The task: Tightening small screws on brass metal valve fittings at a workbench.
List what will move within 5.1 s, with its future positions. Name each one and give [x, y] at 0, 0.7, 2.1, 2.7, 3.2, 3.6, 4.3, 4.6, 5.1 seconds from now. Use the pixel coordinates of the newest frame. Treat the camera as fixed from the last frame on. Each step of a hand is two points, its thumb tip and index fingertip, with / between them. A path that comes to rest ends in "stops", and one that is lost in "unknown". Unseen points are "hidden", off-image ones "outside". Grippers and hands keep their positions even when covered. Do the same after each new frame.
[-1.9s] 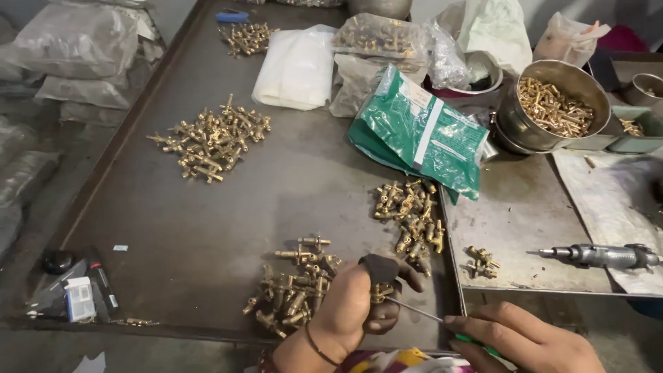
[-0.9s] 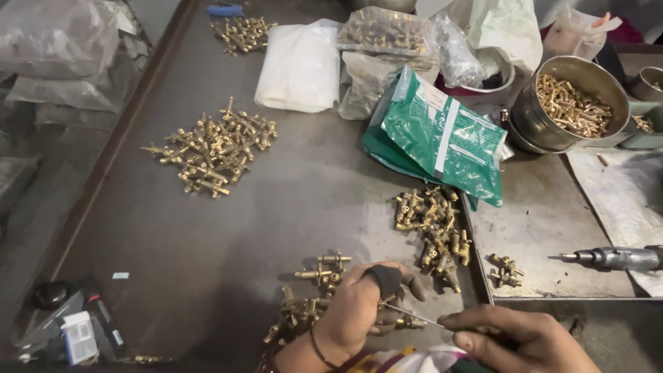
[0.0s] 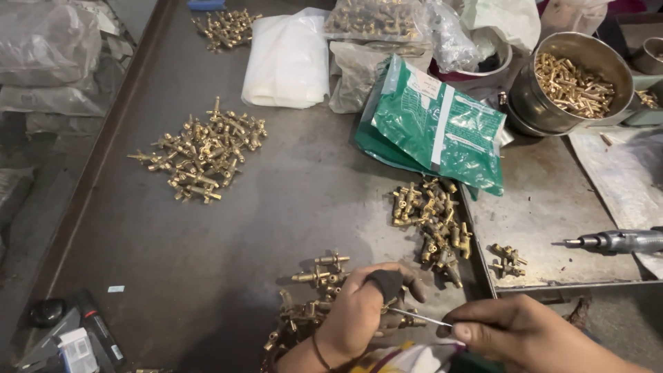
green-handled screwdriver: [464, 332] [458, 333] [463, 328] [464, 330] [464, 335] [480, 314] [468, 303] [458, 319] [453, 337]
brass valve fitting: [387, 307] [382, 311] [379, 302] [383, 305] [388, 313] [383, 302] [435, 314] [437, 330] [416, 353]
left hand: [394, 271]/[418, 296] [391, 277]/[415, 302] [385, 274]/[407, 297] [384, 272]/[413, 295] [392, 283]/[416, 304] [386, 272]/[412, 292] [402, 314]/[422, 308] [416, 340]/[429, 327] outside/[413, 337]
right hand: [461, 341]/[453, 322] [450, 333]/[448, 336] [460, 343]/[456, 317] [461, 349]/[460, 319] [459, 349]/[456, 325] [476, 324]/[474, 305] [455, 312]/[464, 308] [455, 322]/[454, 343] [442, 328]/[452, 364]

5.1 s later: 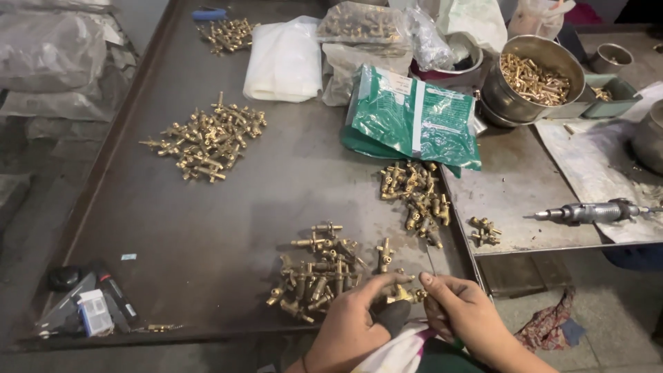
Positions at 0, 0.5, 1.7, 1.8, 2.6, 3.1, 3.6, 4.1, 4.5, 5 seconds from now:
green-handled screwdriver: [437, 285] [463, 258] [462, 282] [472, 284] [427, 306] [422, 294] [420, 246] [440, 229] [454, 226] [440, 271]
brass valve fitting: [405, 295] [339, 262] hidden hidden hidden hidden hidden hidden hidden hidden
brass valve fitting: hidden hidden [403, 281] [403, 279] [392, 289] [378, 289] [379, 276] [344, 240] hidden hidden
brass valve fitting: [384, 255] [384, 255] [384, 255] [384, 255] [384, 255] [384, 255] [395, 265] [403, 253] [392, 254] [390, 274]
left hand: [400, 314]/[401, 278] [327, 296]/[339, 253] [406, 299]/[399, 266] [403, 296]/[400, 277] [378, 300]/[381, 307] [376, 302]/[381, 282] [364, 302]/[370, 250] [355, 258]/[350, 233] [385, 280]/[382, 248] [386, 296]/[382, 254]
right hand: [428, 277]/[437, 308] [440, 261]/[445, 253] [409, 282]/[402, 262] [418, 276]/[411, 261] [405, 296]/[402, 308] [401, 291]/[395, 300] [393, 250]/[402, 238] [404, 255]/[401, 248] [413, 256]/[405, 249] [404, 271]/[393, 271]

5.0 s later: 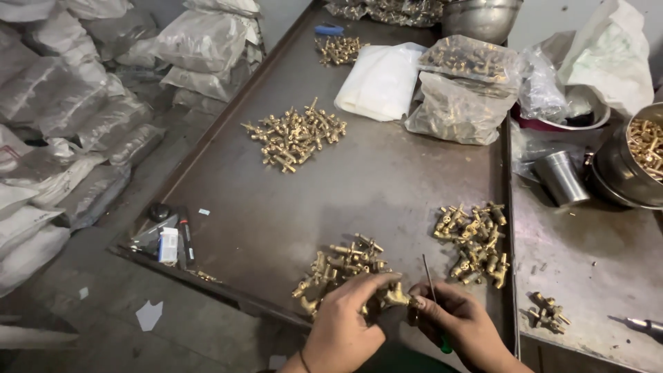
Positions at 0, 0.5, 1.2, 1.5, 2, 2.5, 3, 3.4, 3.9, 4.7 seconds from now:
green-handled screwdriver: [436, 307] [440, 315] [470, 282] [444, 311] [426, 260] [465, 294] [451, 343] [442, 348] stops
brass valve fitting: [399, 297] [380, 316] [382, 256] [367, 245] hidden hidden hidden hidden hidden hidden
brass valve fitting: [428, 321] [428, 321] [428, 321] [424, 317] [414, 266] [388, 239] stops
brass valve fitting: hidden hidden hidden hidden hidden hidden [451, 260] [448, 256] [412, 294] [415, 300]
left hand: [388, 317]/[395, 275] [379, 325]/[392, 283] [374, 286]/[375, 262] [353, 273]/[358, 252] [298, 276]/[305, 254] [294, 287]/[301, 263] [296, 291]/[303, 266] [318, 256]/[327, 222] [403, 304]/[417, 279] [400, 288]/[404, 304]
right hand: [422, 302]/[412, 299] [428, 309]/[417, 298] [444, 289]/[438, 277] [432, 329]/[427, 296] [404, 271]/[409, 248] [460, 301]/[466, 279] [448, 329]/[453, 312] [440, 272]/[454, 254] [437, 295]/[415, 287] [423, 299]/[428, 296]

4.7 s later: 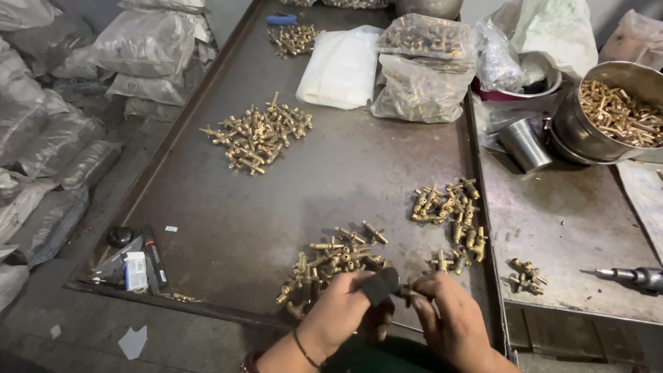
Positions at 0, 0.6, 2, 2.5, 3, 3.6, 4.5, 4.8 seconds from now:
brass valve fitting: [441, 262] [441, 262] [391, 282] [394, 291] [393, 284] [373, 274] hidden hidden
brass valve fitting: [460, 261] [460, 261] [460, 261] [460, 261] [460, 261] [447, 264] [374, 280] [377, 274]
left hand: [390, 282]/[396, 298] [400, 301]/[402, 282] [387, 295]/[388, 268] [378, 283]/[390, 283] [394, 295]/[402, 274] [379, 294]/[383, 269] [377, 294]/[387, 283] [370, 293]/[374, 274]
right hand: [414, 291]/[418, 288] [425, 285]/[421, 307] [419, 278]/[414, 298] [408, 294]/[410, 293] [422, 281]/[428, 304] [437, 275]/[442, 252] [392, 299]/[383, 271] [412, 268]/[404, 256]

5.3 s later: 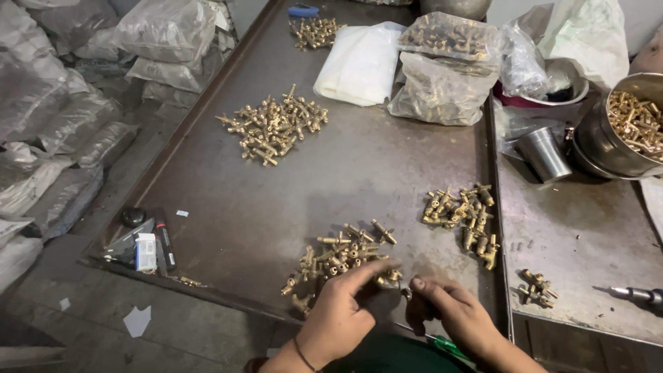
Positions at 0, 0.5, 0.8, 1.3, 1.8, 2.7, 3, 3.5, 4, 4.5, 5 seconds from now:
brass valve fitting: [393, 282] [400, 286] [402, 286] [401, 292] [406, 283] [397, 291] [362, 273] hidden hidden hidden hidden
brass valve fitting: hidden hidden hidden hidden hidden hidden hidden [477, 254] [440, 258] [382, 288] [380, 299]
left hand: [388, 295]/[394, 260] [390, 283]/[389, 290] [384, 278]/[393, 284] [396, 301]/[399, 280] [395, 297]/[402, 275] [401, 307]/[399, 279] [354, 292]/[364, 263] [363, 289]/[374, 266] [386, 301]/[393, 276] [393, 298]/[391, 278] [382, 312]/[382, 281]
right hand: [422, 284]/[411, 303] [419, 286]/[413, 305] [415, 288]/[418, 298] [421, 288]/[418, 306] [433, 279]/[417, 289] [413, 280]/[403, 291] [449, 265]/[456, 254] [474, 261]/[483, 239] [448, 248]/[451, 246] [409, 279]/[400, 297] [409, 289]/[395, 306]

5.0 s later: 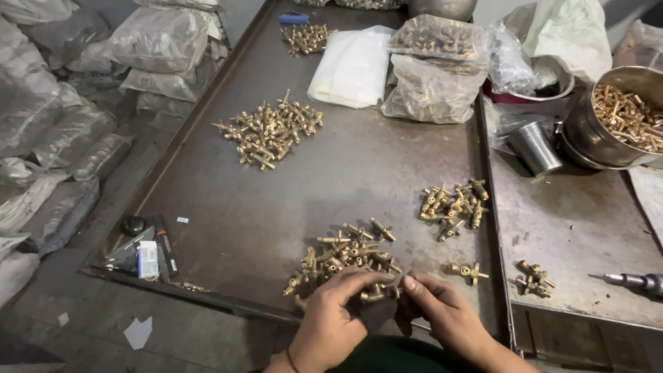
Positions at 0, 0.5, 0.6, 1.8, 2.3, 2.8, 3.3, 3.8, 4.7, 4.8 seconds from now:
brass valve fitting: [383, 293] [378, 292] [376, 292] [382, 287] [371, 273] hidden hidden hidden hidden hidden
brass valve fitting: [468, 273] [468, 273] [468, 273] [468, 273] [448, 266] [432, 274] [392, 283] stops
left hand: [386, 305]/[384, 275] [362, 305]/[373, 272] [368, 300]/[372, 277] [377, 296]/[374, 285] [359, 294]/[371, 265] [388, 293]/[393, 261] [369, 295]/[390, 265] [384, 287]/[392, 271] [386, 294]/[393, 271] [388, 296]/[390, 269]
right hand: [411, 283]/[398, 300] [403, 288]/[398, 313] [403, 288]/[386, 302] [403, 279]/[398, 299] [422, 265]/[425, 262] [433, 287]/[426, 261] [399, 294]/[396, 289] [417, 269]/[410, 291] [418, 272]/[411, 293] [421, 273]/[411, 291]

